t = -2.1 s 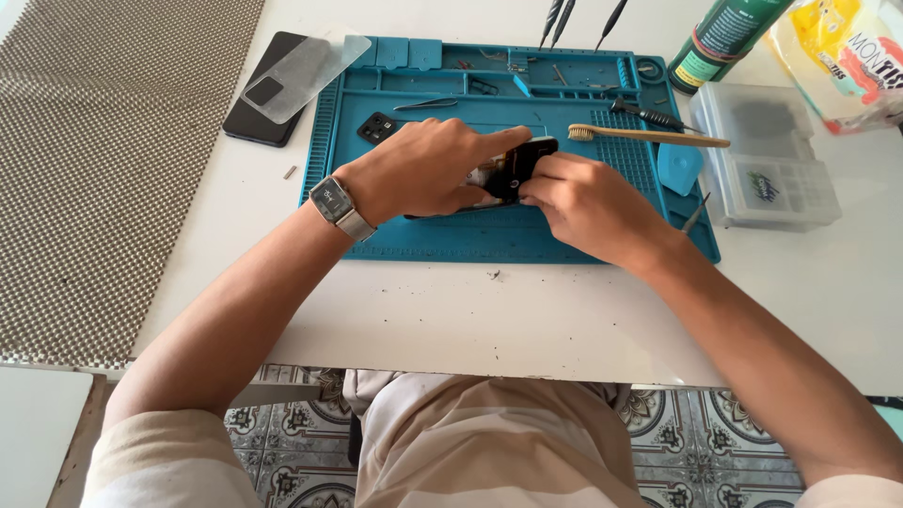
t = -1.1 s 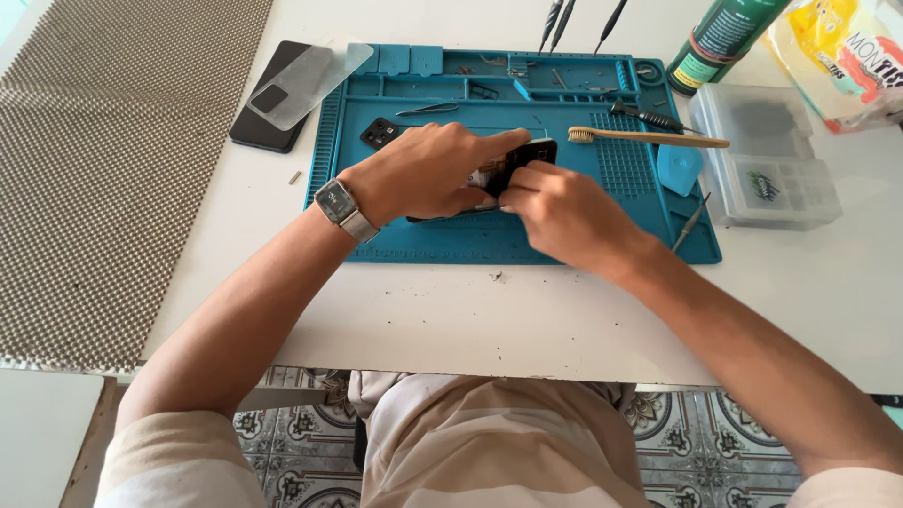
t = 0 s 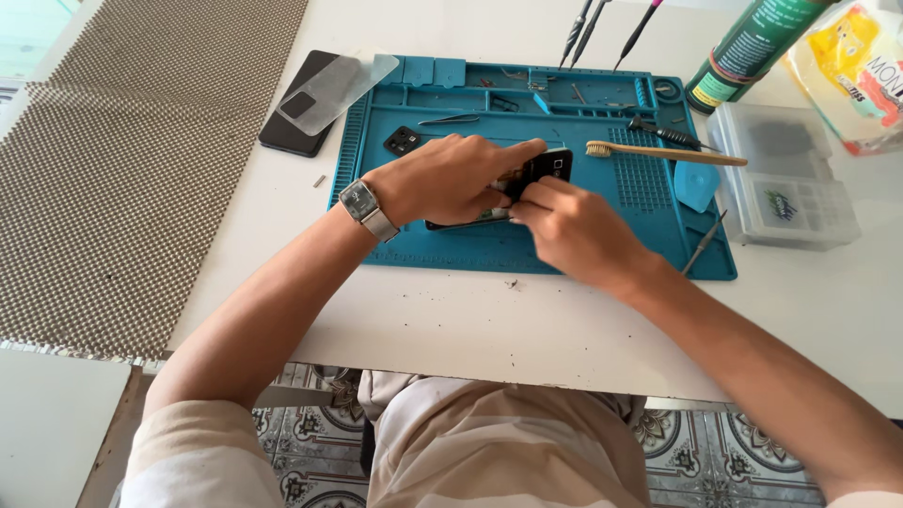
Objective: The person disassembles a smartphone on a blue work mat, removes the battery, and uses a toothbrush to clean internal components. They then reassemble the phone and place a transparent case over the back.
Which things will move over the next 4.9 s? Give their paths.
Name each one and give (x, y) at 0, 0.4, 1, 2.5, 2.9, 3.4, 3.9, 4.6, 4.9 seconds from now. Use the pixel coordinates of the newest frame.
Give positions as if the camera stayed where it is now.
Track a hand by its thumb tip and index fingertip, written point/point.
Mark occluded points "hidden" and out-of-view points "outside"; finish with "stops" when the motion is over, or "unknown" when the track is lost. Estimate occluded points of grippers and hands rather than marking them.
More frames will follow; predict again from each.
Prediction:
opened black smartphone with exposed battery: (505, 186) (505, 190) (503, 191) (493, 184) (488, 187) (501, 188) (539, 136) (496, 158) (512, 167)
small thin metal pry pick: hidden hidden hidden hidden (600, 135) (563, 170) (582, 140) (574, 148) (585, 142)
left hand: (497, 201)/(536, 143) (504, 198)/(540, 142) (472, 214)/(529, 140) (469, 201)/(532, 132) (497, 210)/(519, 129) (501, 233)/(510, 154) (539, 155)/(488, 34) (485, 76)/(544, 117) (511, 99)/(551, 133)
right hand: (530, 218)/(516, 215) (533, 220)/(520, 216) (541, 216)/(530, 217) (512, 214)/(503, 214) (601, 136)/(598, 138) (564, 169)/(563, 169) (594, 136)/(583, 135) (578, 150)/(582, 151) (584, 142)/(598, 167)

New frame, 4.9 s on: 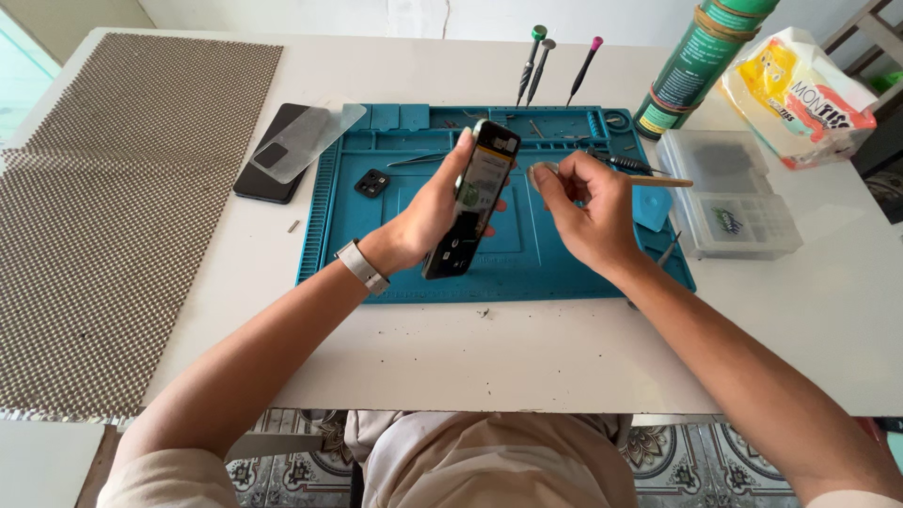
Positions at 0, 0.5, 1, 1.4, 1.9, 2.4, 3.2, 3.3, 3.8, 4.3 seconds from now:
opened black smartphone with exposed battery: (473, 200) (491, 214) (492, 216) (492, 213) (488, 207) (486, 206) (478, 201) (477, 200) stops
small thin metal pry pick: (538, 174) (553, 167) (551, 168) (517, 204) (518, 188) (512, 191) (492, 220) (494, 216) (490, 225) hidden
left hand: (463, 141)/(507, 166) (491, 158)/(528, 183) (492, 162)/(527, 181) (495, 160)/(526, 176) (485, 153)/(520, 186) (481, 151)/(517, 188) (468, 146)/(508, 171) (469, 145)/(508, 192) (462, 141)/(506, 173) (460, 137)/(506, 176)
right hand: (535, 173)/(552, 195) (552, 163)/(556, 189) (548, 171)/(556, 194) (515, 205)/(525, 227) (514, 196)/(523, 219) (509, 205)/(522, 228) (492, 228)/(496, 244) (492, 225)/(497, 239) (487, 239)/(498, 253) (477, 252)/(496, 266)

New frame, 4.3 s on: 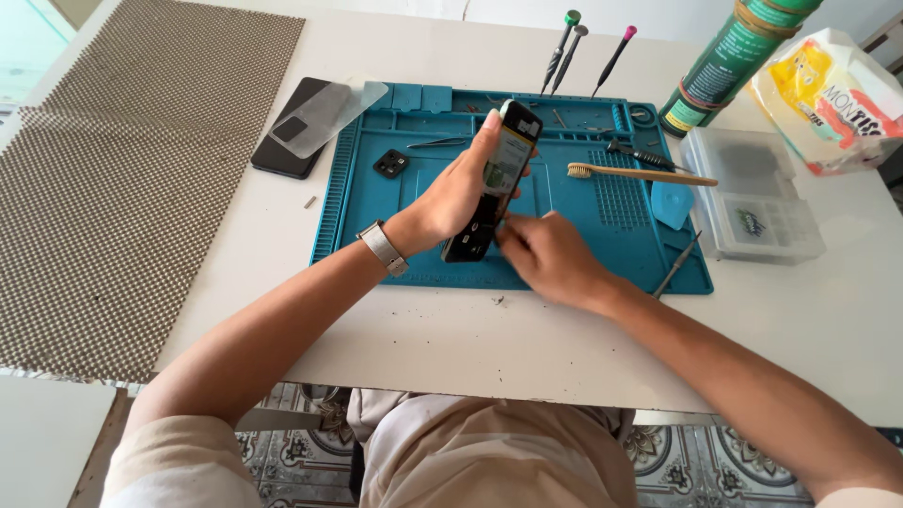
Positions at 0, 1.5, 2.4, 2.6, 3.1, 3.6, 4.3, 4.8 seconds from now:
opened black smartphone with exposed battery: (495, 182) (455, 157) (516, 155) (526, 173) (512, 212) stops
small thin metal pry pick: hidden (534, 207) (609, 147) (610, 148) (581, 178) (572, 183) (557, 190) hidden
left hand: (489, 119)/(530, 164) (386, 109)/(454, 95) (490, 143)/(482, 126) (509, 200)/(474, 136) (479, 256)/(454, 183) (473, 258)/(447, 198) (543, 287)/(488, 215) (548, 289)/(489, 223)
right hand: (496, 239)/(513, 254) (535, 211)/(543, 205) (599, 145)/(593, 160) (595, 149)/(592, 165) (571, 183)/(572, 194) (571, 187)/(570, 180) (564, 196)/(561, 189) (551, 199)/(547, 201)

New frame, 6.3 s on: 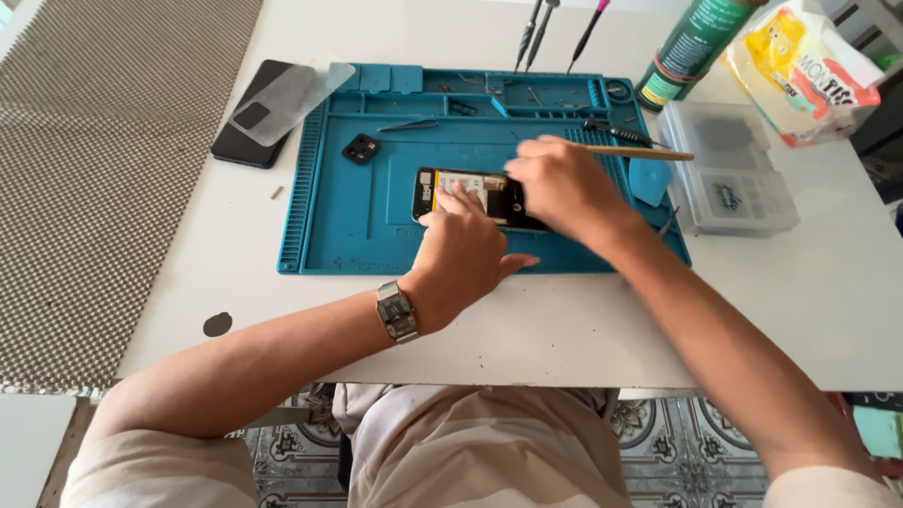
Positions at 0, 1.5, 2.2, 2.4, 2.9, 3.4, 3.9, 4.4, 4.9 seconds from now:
small thin metal pry pick: hidden (535, 172) (489, 174) (491, 170) (455, 178) (447, 171) (461, 170) (475, 170) (490, 170)
left hand: (528, 265)/(466, 202) (528, 263)/(468, 203) (529, 262)/(470, 202) (529, 261)/(470, 202) (529, 259)/(469, 205) (531, 264)/(465, 243) (531, 262)/(466, 243) (524, 262)/(457, 241) (528, 262)/(464, 204)
right hand: (523, 178)/(519, 179) (551, 174)/(546, 181) (507, 173)/(505, 177) (502, 170)/(496, 169) (467, 176)/(481, 177) (456, 179)/(466, 175) (448, 181)/(458, 174) (445, 175)/(452, 172) (501, 169)/(501, 171)

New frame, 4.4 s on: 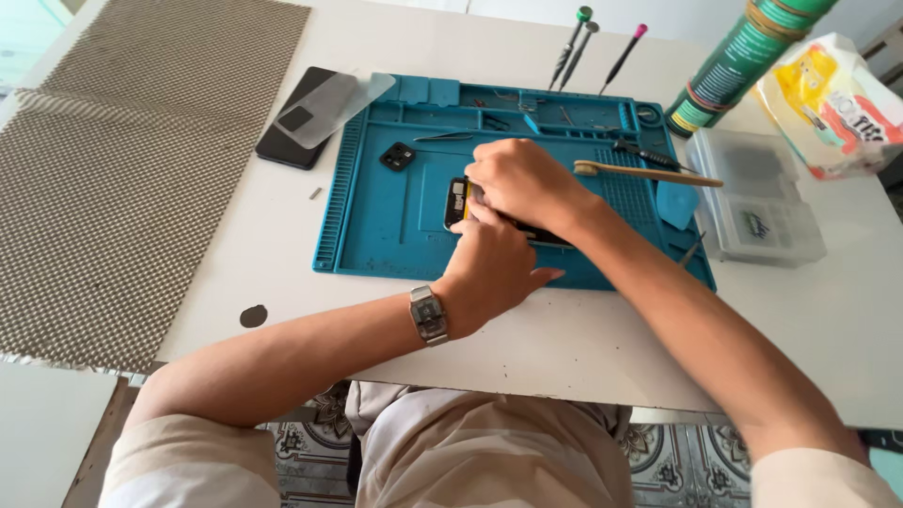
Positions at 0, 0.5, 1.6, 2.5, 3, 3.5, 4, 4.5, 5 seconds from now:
opened black smartphone with exposed battery: (511, 217) (514, 211) (521, 217) (533, 181) (532, 192) (538, 188) (537, 189) (490, 175) (498, 212)
small thin metal pry pick: (514, 188) (528, 189) (605, 188) stops
wooden toothbrush: (649, 174) (649, 174) (662, 182) (615, 154) (551, 147) (611, 188) (677, 178) (620, 178) (620, 178)
left hand: (552, 282)/(486, 255) (556, 282)/(497, 220) (517, 259)/(473, 185) (514, 165)/(511, 140) (508, 159)/(515, 147) (506, 158)/(512, 147) (508, 160)/(513, 152) (472, 156)/(441, 133) (473, 237)/(433, 191)
right hand: (482, 190)/(489, 187) (538, 189)/(537, 191) (606, 196)/(602, 182) (608, 161)/(613, 154) (544, 150)/(519, 127) (616, 197)/(589, 170) (674, 178)/(663, 163) (608, 202)/(602, 188) (603, 205)/(606, 198)

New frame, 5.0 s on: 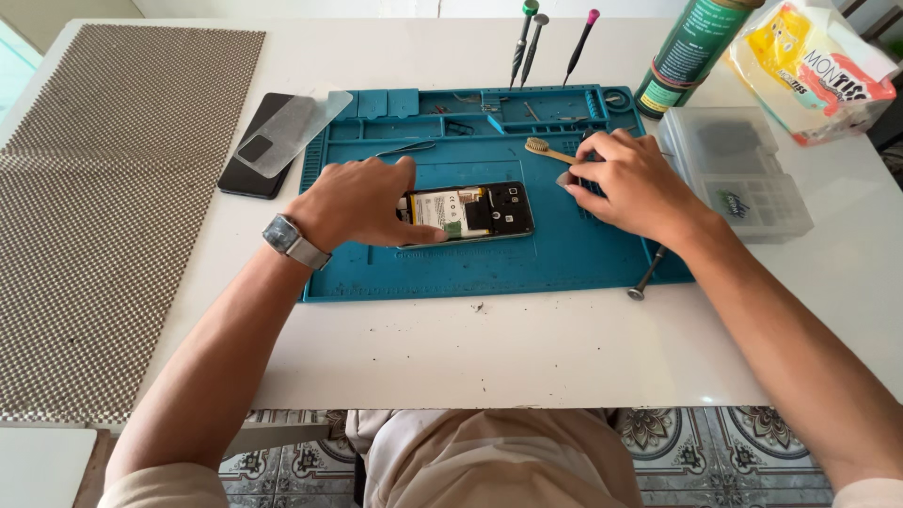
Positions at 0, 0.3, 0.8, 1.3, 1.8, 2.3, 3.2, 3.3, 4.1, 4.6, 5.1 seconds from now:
opened black smartphone with exposed battery: (464, 213) (466, 213) (465, 212) (461, 174) (469, 195) (468, 227) (468, 236) (467, 237) (468, 235) stops
small thin metal pry pick: (566, 179) (566, 180) (566, 178) (564, 178) (548, 187) (531, 197) (522, 195) (519, 194) (523, 195) (529, 195) (534, 195)
left hand: (441, 242)/(396, 201) (459, 251)/(434, 169) (477, 244)/(450, 185) (490, 197)/(448, 135) (490, 227)/(469, 146) (483, 260)/(489, 180) (483, 270)/(495, 205) stops
right hand: (571, 191)/(574, 183) (571, 190)/(577, 186) (574, 192)/(584, 180) (567, 191)/(573, 185) (573, 180)/(581, 181) (540, 204)/(539, 194) (531, 203)/(529, 193) (529, 203)/(528, 195) (532, 201)/(532, 194) stops

